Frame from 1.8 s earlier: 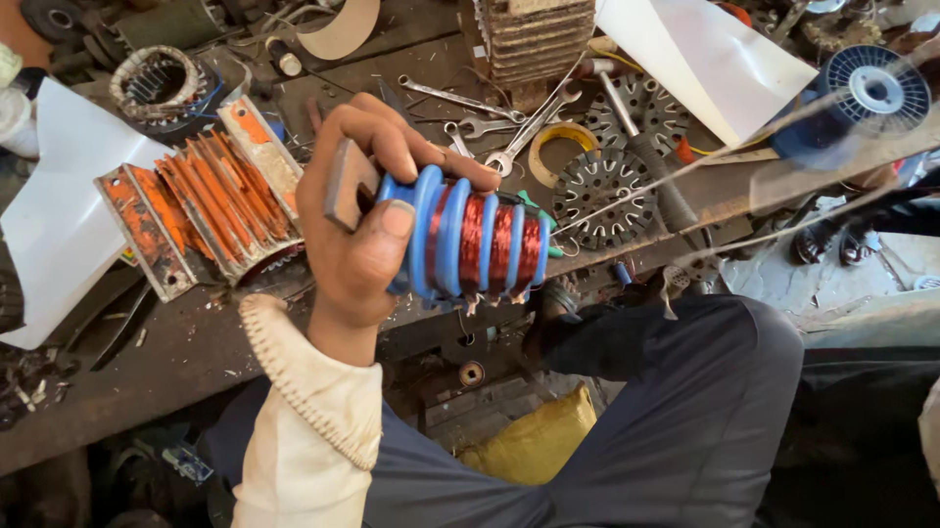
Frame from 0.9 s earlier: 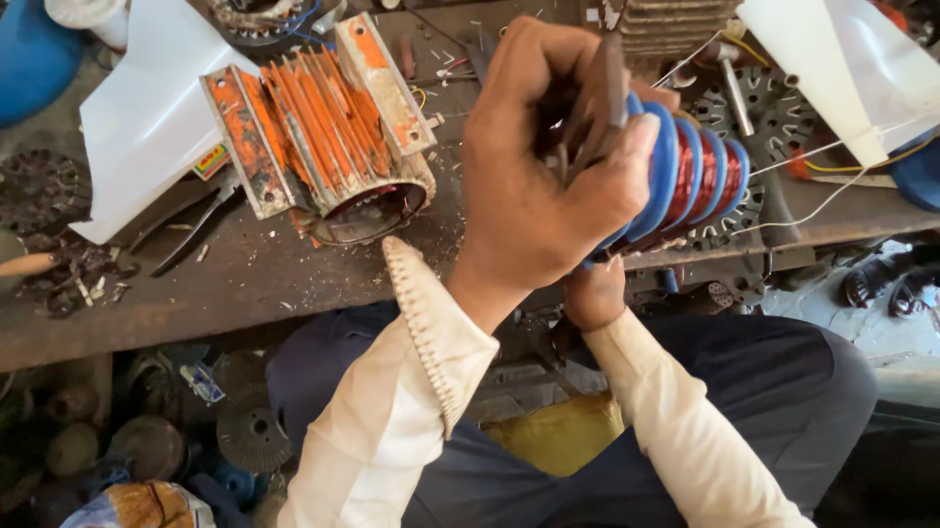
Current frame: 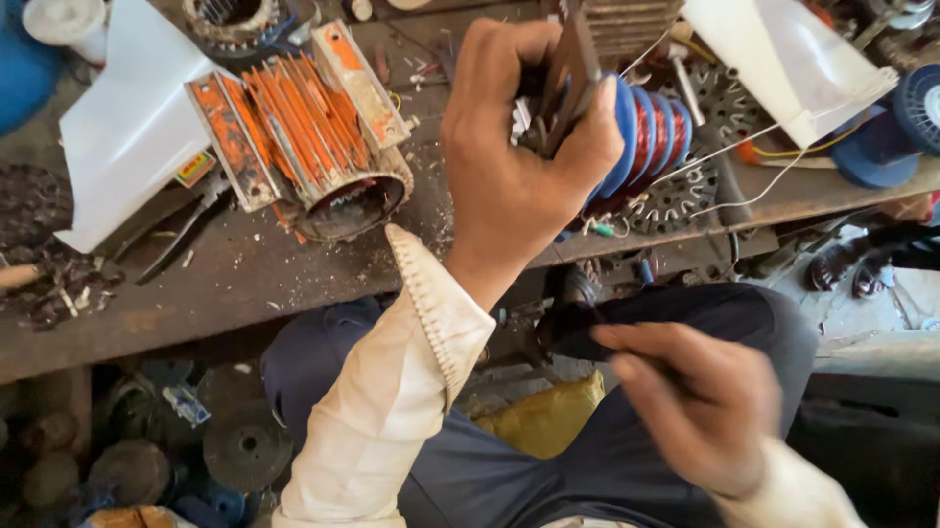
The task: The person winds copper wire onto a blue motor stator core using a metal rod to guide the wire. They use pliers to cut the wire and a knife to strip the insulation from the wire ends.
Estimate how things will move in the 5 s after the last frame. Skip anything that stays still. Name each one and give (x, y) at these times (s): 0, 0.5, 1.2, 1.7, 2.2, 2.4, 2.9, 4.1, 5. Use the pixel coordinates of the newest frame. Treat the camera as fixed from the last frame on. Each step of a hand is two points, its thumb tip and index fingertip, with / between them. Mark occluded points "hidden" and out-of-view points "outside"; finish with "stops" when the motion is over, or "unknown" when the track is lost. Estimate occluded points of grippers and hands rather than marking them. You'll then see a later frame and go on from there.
blue stepped coil former with copper windings: (629, 135) (620, 170) (608, 169) (631, 189) (614, 180) (603, 160) (613, 196) (647, 208) (603, 146)
thin copper wire strand: (593, 311) (599, 114) hidden hidden hidden (558, 307) (591, 118) hidden (605, 327)
left hand: (603, 89)/(562, 77) (592, 139)/(572, 110) (572, 110)/(542, 99) (600, 145)/(568, 122) (576, 138)/(547, 123) (566, 121)/(531, 108) (570, 151)/(553, 126) (610, 170)/(588, 137) (574, 95)/(543, 87)
right hand: (621, 351)/(612, 330) (603, 80)/(604, 77) (528, 258)/(524, 266) (700, 102)/(703, 100) (546, 236)/(537, 247) (571, 346)/(563, 338) (588, 97)/(584, 98) (570, 155)/(569, 162) (627, 379)/(620, 358)

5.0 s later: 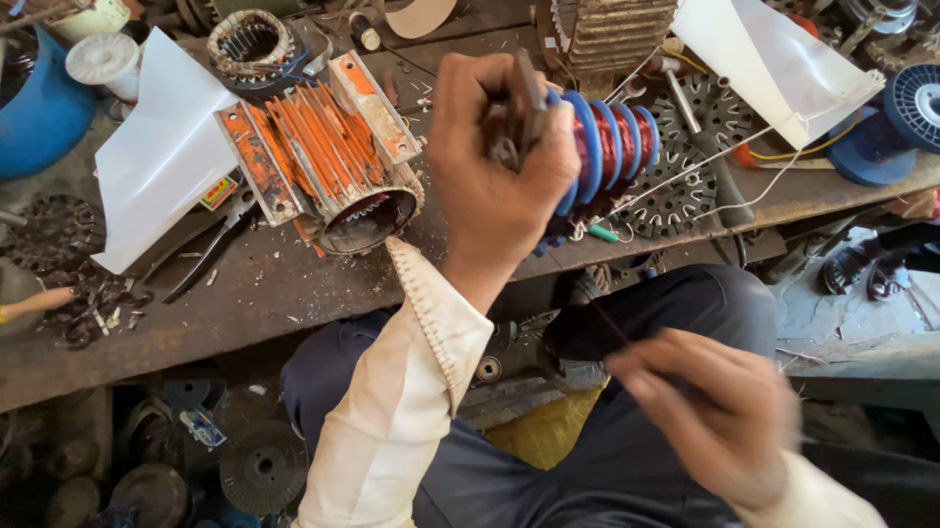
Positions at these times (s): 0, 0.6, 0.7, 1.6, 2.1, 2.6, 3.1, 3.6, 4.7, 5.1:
blue stepped coil former with copper windings: (596, 153) (641, 207) (633, 192) (606, 128) (590, 115) (615, 111) (660, 177) (608, 153) (664, 186) (645, 198)
thin copper wire strand: (608, 323) hidden hidden hidden hidden (558, 273) hidden hidden hidden hidden
left hand: (568, 108)/(540, 103) (609, 163)/(591, 145) (599, 149)/(580, 132) (574, 76)/(532, 74) (580, 63)/(554, 84) (593, 74)/(547, 62) (642, 148)/(611, 107) (574, 94)/(560, 74) (633, 155)/(600, 126) (622, 154)/(591, 132)
right hand: (631, 371)/(623, 351) (586, 148)/(579, 138) (572, 210)/(561, 199) (556, 305)/(547, 276) (537, 205)/(537, 183) (588, 305)/(580, 282) (672, 75)/(660, 74) (571, 192)/(546, 199) (687, 94)/(677, 92) (557, 180)/(558, 170)

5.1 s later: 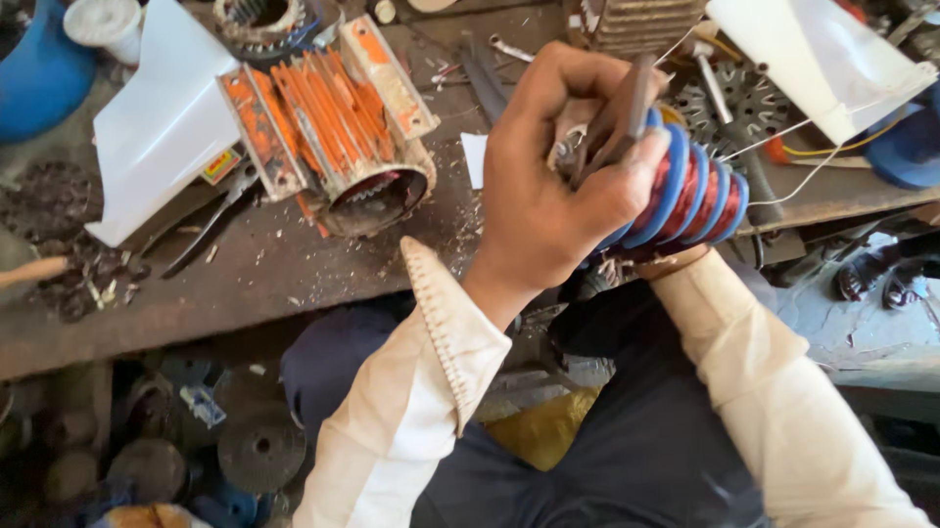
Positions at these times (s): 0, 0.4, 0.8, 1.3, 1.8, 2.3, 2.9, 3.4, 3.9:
blue stepped coil former with copper windings: (679, 194) (655, 138) (679, 168) (664, 169) (681, 172) (695, 192) (677, 164) (701, 199) (646, 136)
thin copper wire strand: hidden (569, 281) hidden hidden hidden hidden hidden hidden (621, 329)
left hand: (657, 142)/(621, 115) (626, 84)/(589, 77) (647, 130)/(611, 97) (629, 115)/(602, 101) (652, 141)/(612, 102) (661, 149)/(633, 118) (649, 128)/(614, 92) (670, 153)/(645, 118) (612, 77)/(577, 77)
right hand: (575, 170)/(576, 159) (569, 318)/(570, 324) (780, 112)/(759, 102) (583, 204)/(571, 208) (704, 247)/(704, 238) (574, 178)/(568, 192) (706, 355)/(703, 329) (580, 178)/(575, 172) (629, 373)/(623, 356)

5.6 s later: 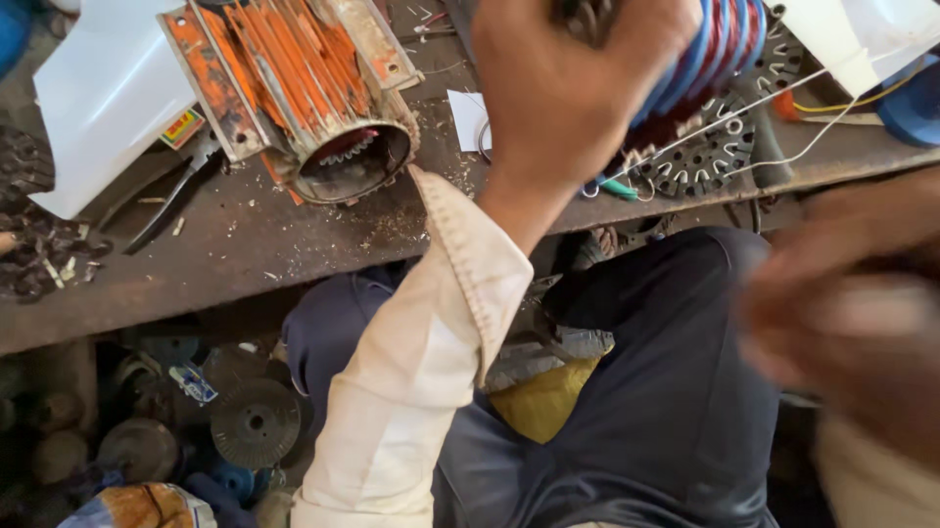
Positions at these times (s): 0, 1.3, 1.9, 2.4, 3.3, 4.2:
blue stepped coil former with copper windings: hidden (682, 54) (694, 21) (745, 43) (702, 37) (762, 62)
thin copper wire strand: hidden hidden hidden outside hidden (666, 14)
right hand: (693, 227)/(670, 208) (570, 55)/(560, 12) (591, 259)/(581, 253) outside (580, 163)/(566, 151) outside

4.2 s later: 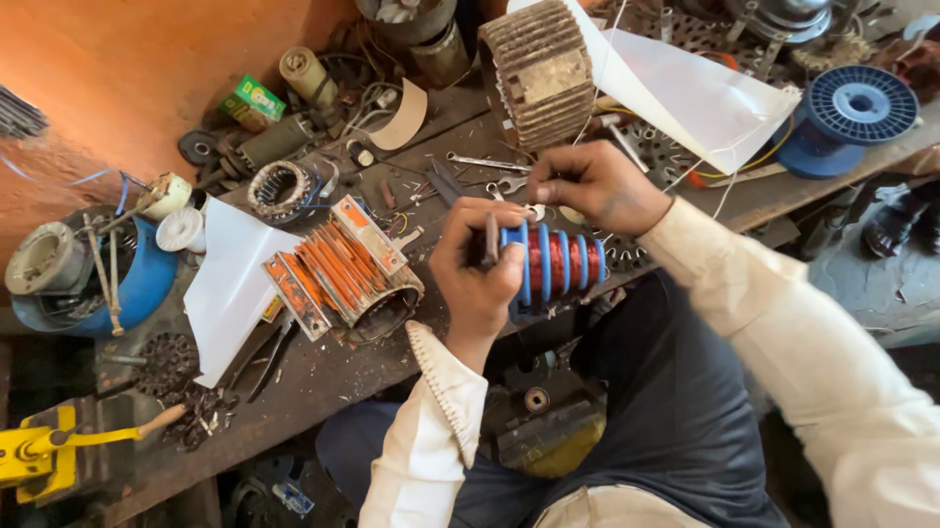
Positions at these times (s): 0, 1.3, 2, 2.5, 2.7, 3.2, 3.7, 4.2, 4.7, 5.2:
blue stepped coil former with copper windings: (546, 265) (530, 238) (554, 251) (525, 252) (526, 244) (522, 240) (538, 242) (556, 255) (540, 240) (563, 253)
left hand: (520, 241)/(510, 223) (500, 212)/(492, 195) (529, 238)/(515, 214) (503, 229)/(490, 212) (497, 226)/(486, 208) (486, 219)/(479, 203) (514, 230)/(496, 210) (530, 240)/(519, 215) (514, 220)/(494, 205) (540, 237)/(517, 216)
right hand: (539, 197)/(535, 194) (541, 275)/(536, 264) (576, 207)/(577, 205) (544, 292)/(531, 270) (545, 311)/(538, 312) (531, 282)/(527, 271) (577, 326)/(576, 317) (533, 220)/(531, 221) (543, 308)/(552, 312) (570, 218)/(574, 213)

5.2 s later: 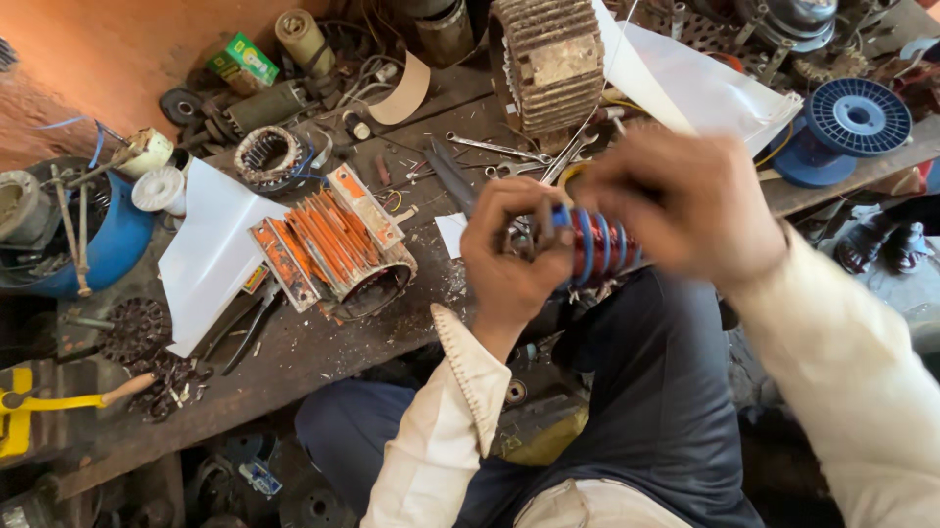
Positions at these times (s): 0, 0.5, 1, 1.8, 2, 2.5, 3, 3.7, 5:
blue stepped coil former with copper windings: (590, 245) (580, 244) (563, 238) (595, 253) (584, 238) (582, 238) (588, 211) (613, 211) (590, 223)
left hand: (568, 226)/(546, 202) (558, 227)/(544, 199) (536, 205)/(523, 189) (571, 229)/(563, 200) (559, 219)/(549, 192) (554, 200)/(541, 179) (562, 185)/(544, 170) (592, 208)/(570, 172) (565, 201)/(537, 189)
right hand: (602, 208)/(607, 203) (536, 220)/(523, 209) (545, 313)/(554, 325) (566, 204)/(561, 202) (548, 245)/(540, 225) (549, 283)/(549, 281) (549, 295)/(556, 299) (631, 135)/(626, 127) (601, 400)/(593, 389)

